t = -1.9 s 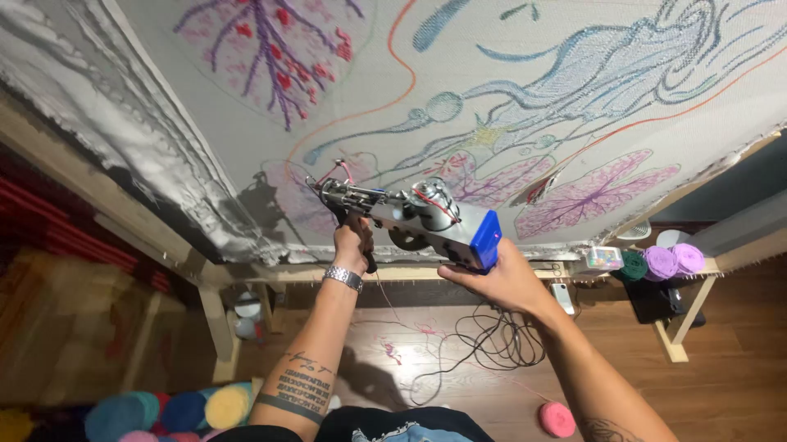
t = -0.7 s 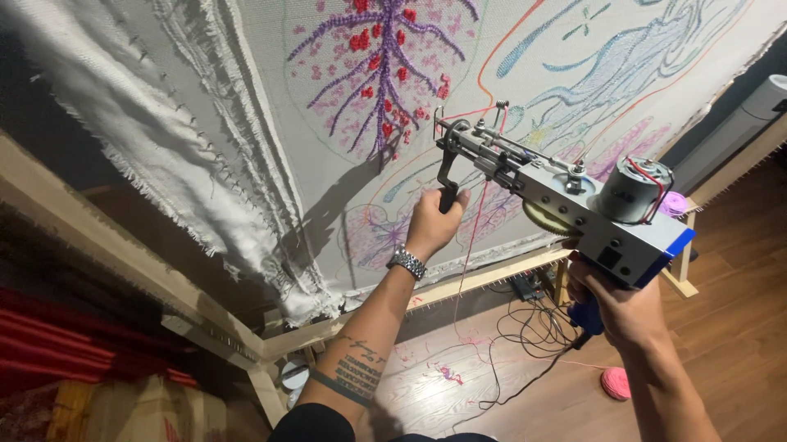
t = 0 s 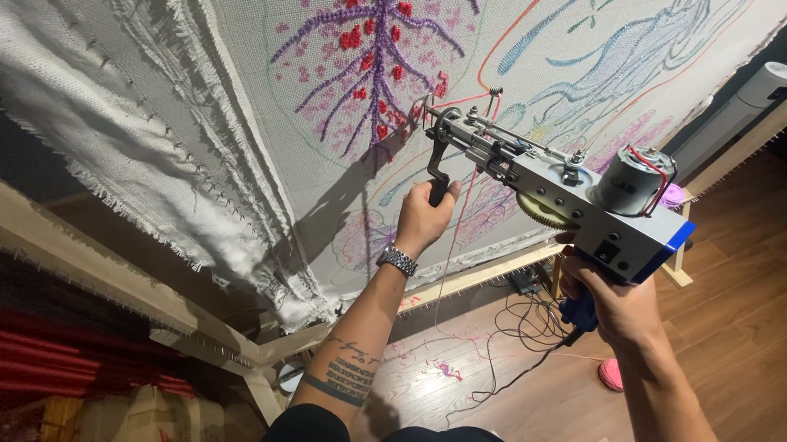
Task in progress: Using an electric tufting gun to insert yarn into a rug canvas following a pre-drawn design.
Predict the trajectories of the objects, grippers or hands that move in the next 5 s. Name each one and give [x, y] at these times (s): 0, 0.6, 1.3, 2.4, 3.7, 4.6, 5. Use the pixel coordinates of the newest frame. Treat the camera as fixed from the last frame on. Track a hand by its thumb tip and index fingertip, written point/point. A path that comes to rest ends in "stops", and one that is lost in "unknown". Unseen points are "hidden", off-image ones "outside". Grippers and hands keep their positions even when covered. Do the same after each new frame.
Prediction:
silver and blue electric tufting gun: [563, 196] [560, 198] [492, 177] [508, 168] [572, 195] [520, 167] [491, 154]
left hand: [456, 188]/[447, 207] [480, 193]/[479, 194] [456, 163]/[452, 155] [453, 159]/[449, 153] [481, 193]/[489, 192] [467, 166]/[462, 162] [447, 148]/[440, 143]
right hand: [568, 263]/[566, 236] [563, 266]/[564, 236] [507, 242]/[520, 242] [506, 233]/[505, 215] [581, 281]/[578, 262] [530, 232]/[533, 229] [492, 216]/[496, 210]

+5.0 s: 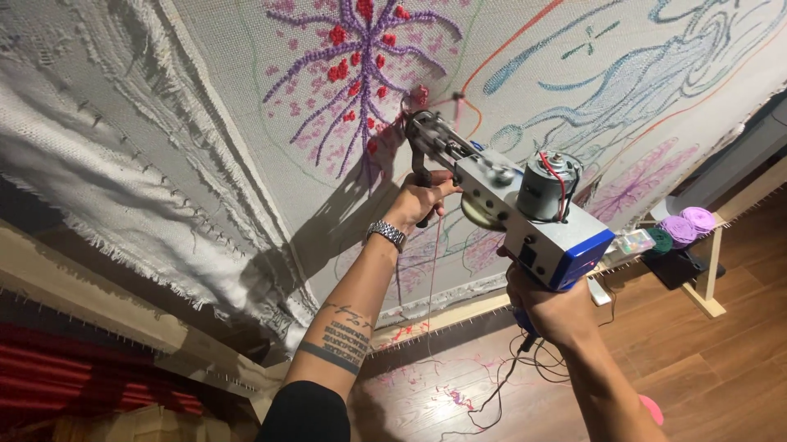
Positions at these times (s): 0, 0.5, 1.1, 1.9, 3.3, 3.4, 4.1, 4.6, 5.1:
silver and blue electric tufting gun: [504, 193] [520, 198] [610, 235] [571, 242] [491, 190] [499, 191] [608, 236] [572, 235] [527, 203]
left hand: [458, 182]/[450, 175] [464, 188]/[458, 178] [497, 220]/[508, 226] [472, 244]/[479, 247] [446, 178]/[439, 173] [447, 180]/[439, 175] [493, 229]/[498, 227] [479, 241]/[476, 244] [467, 206]/[464, 197]
right hand: [507, 266]/[512, 260] [527, 274]/[531, 265] [641, 340]/[646, 312] [596, 338]/[591, 304] [506, 270]/[506, 246] [514, 277]/[514, 245] [635, 342]/[627, 312] [600, 337]/[593, 285] [550, 295]/[544, 261]

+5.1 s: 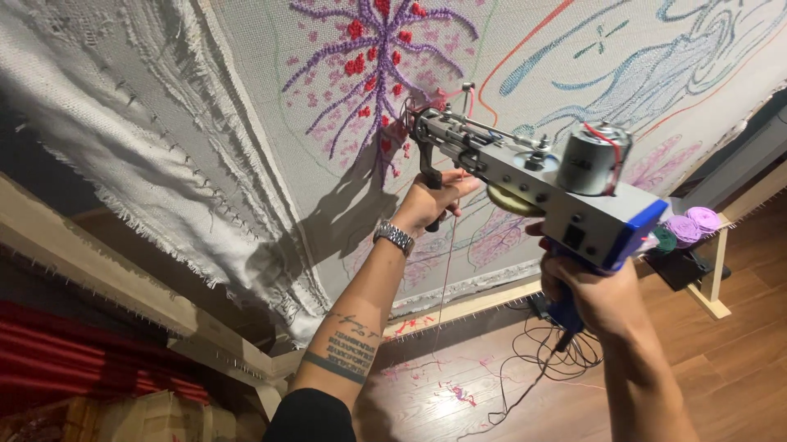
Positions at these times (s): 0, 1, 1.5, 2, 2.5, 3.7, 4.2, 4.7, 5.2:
silver and blue electric tufting gun: [531, 182] [556, 180] [619, 199] [651, 212] [594, 207] [490, 176] [534, 182] [637, 191] [674, 204]
left hand: [473, 186]/[470, 180] [472, 174]/[478, 180] [504, 194]/[513, 197] [515, 200]/[518, 206] [497, 208]/[502, 205] [450, 164]/[442, 160] [469, 179]/[465, 171] [512, 184]/[519, 187] [484, 163]/[489, 166]
right hand: [551, 264]/[546, 233] [583, 273]/[570, 221] [639, 300]/[636, 264] [659, 316]/[649, 288] [622, 303]/[615, 278] [501, 250]/[505, 249] [556, 267]/[562, 234] [654, 297]/[633, 254] [674, 312]/[659, 254]

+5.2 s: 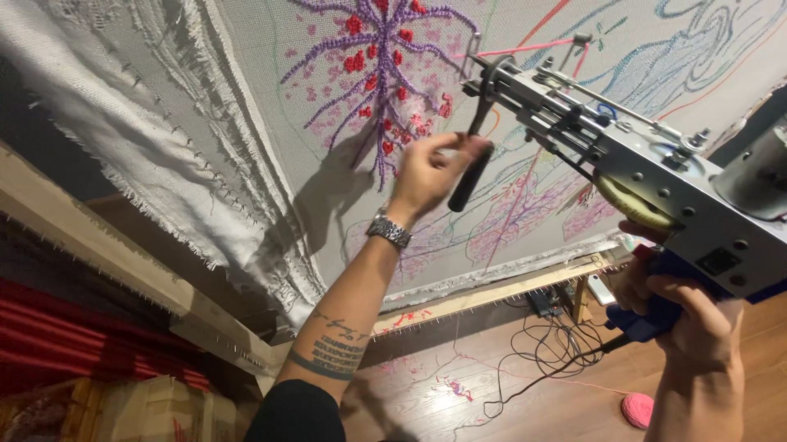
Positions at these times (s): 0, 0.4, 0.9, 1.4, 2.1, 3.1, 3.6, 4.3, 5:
silver and blue electric tufting gun: [659, 182] [659, 191] [653, 192] [640, 205] [637, 209] [630, 227] [624, 245] [606, 243] [599, 243]
left hand: [474, 146]/[482, 151] [415, 122]/[408, 109] [398, 122]/[396, 118] [399, 110]/[401, 107] [413, 115]/[413, 113] [401, 92]/[399, 89] [405, 95]/[401, 90] [502, 232]/[506, 235] [495, 250]/[489, 254]
right hand: [659, 288]/[645, 231] [656, 291]/[630, 233] [647, 289]/[623, 233] [647, 302]/[637, 274] [643, 302]/[634, 266] [640, 318]/[636, 281] [641, 332]/[628, 300] [646, 328]/[622, 299] [640, 332]/[627, 301]

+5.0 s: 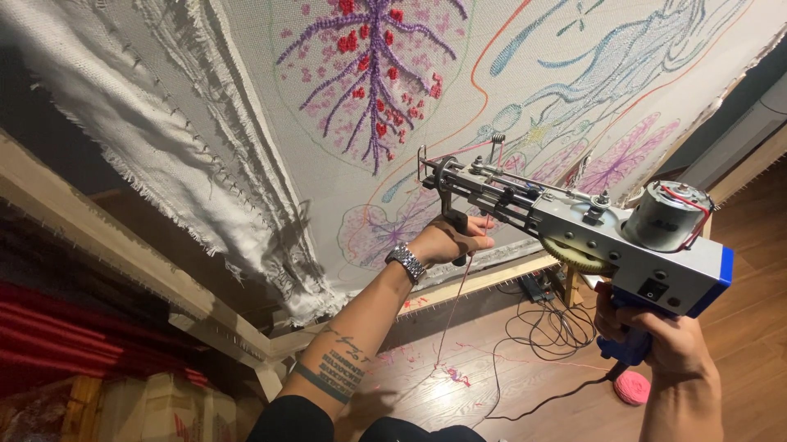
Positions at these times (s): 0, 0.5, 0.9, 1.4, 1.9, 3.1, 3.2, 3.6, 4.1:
silver and blue electric tufting gun: [590, 235] [571, 212] [562, 198] [551, 192] [498, 165] [502, 155] [522, 157] [577, 176] [619, 176]
left hand: [488, 244]/[482, 248] [486, 209]/[486, 200] [473, 192]/[471, 184] [472, 189]/[472, 181] [460, 158]/[452, 156] [446, 142]/[437, 137] [460, 149]/[459, 145] [474, 168]/[485, 172] [490, 159]/[497, 153]
right hand: [631, 321]/[618, 290] [595, 300]/[581, 273] [584, 288]/[557, 236] [576, 281]/[549, 229] [519, 249]/[514, 249] [516, 229]/[511, 205] [536, 235]/[536, 211] [608, 268]/[590, 230] [637, 277]/[619, 231]

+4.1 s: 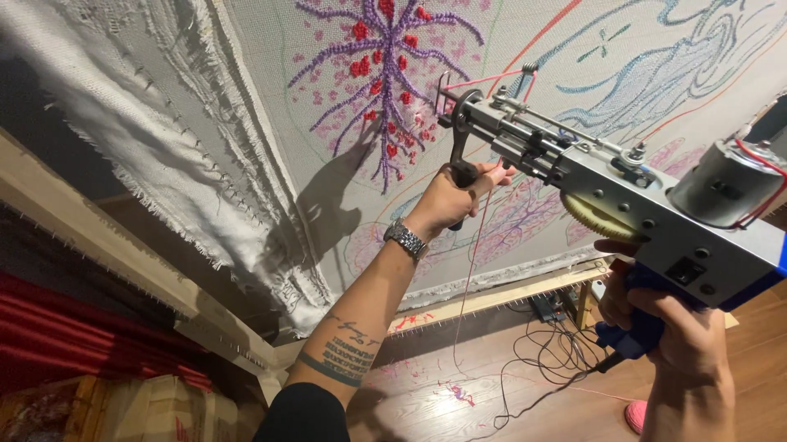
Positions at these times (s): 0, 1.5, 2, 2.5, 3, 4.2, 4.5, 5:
silver and blue electric tufting gun: [625, 198] [633, 221] [633, 223] [631, 226] [624, 233] [619, 232] [619, 232] [608, 235]
left hand: [497, 176]/[505, 170] [398, 135]/[401, 118] [405, 117]/[405, 115] [398, 124]/[400, 123] [405, 119]/[407, 113] [396, 113]/[399, 108] [404, 123]/[405, 124] [395, 109]/[400, 98]
right hand: [642, 298]/[625, 252] [644, 319]/[625, 272] [645, 320]/[629, 276] [646, 319]/[625, 271] [643, 327]/[624, 278] [636, 322]/[622, 281] [638, 325]/[623, 285] [629, 326]/[613, 294]

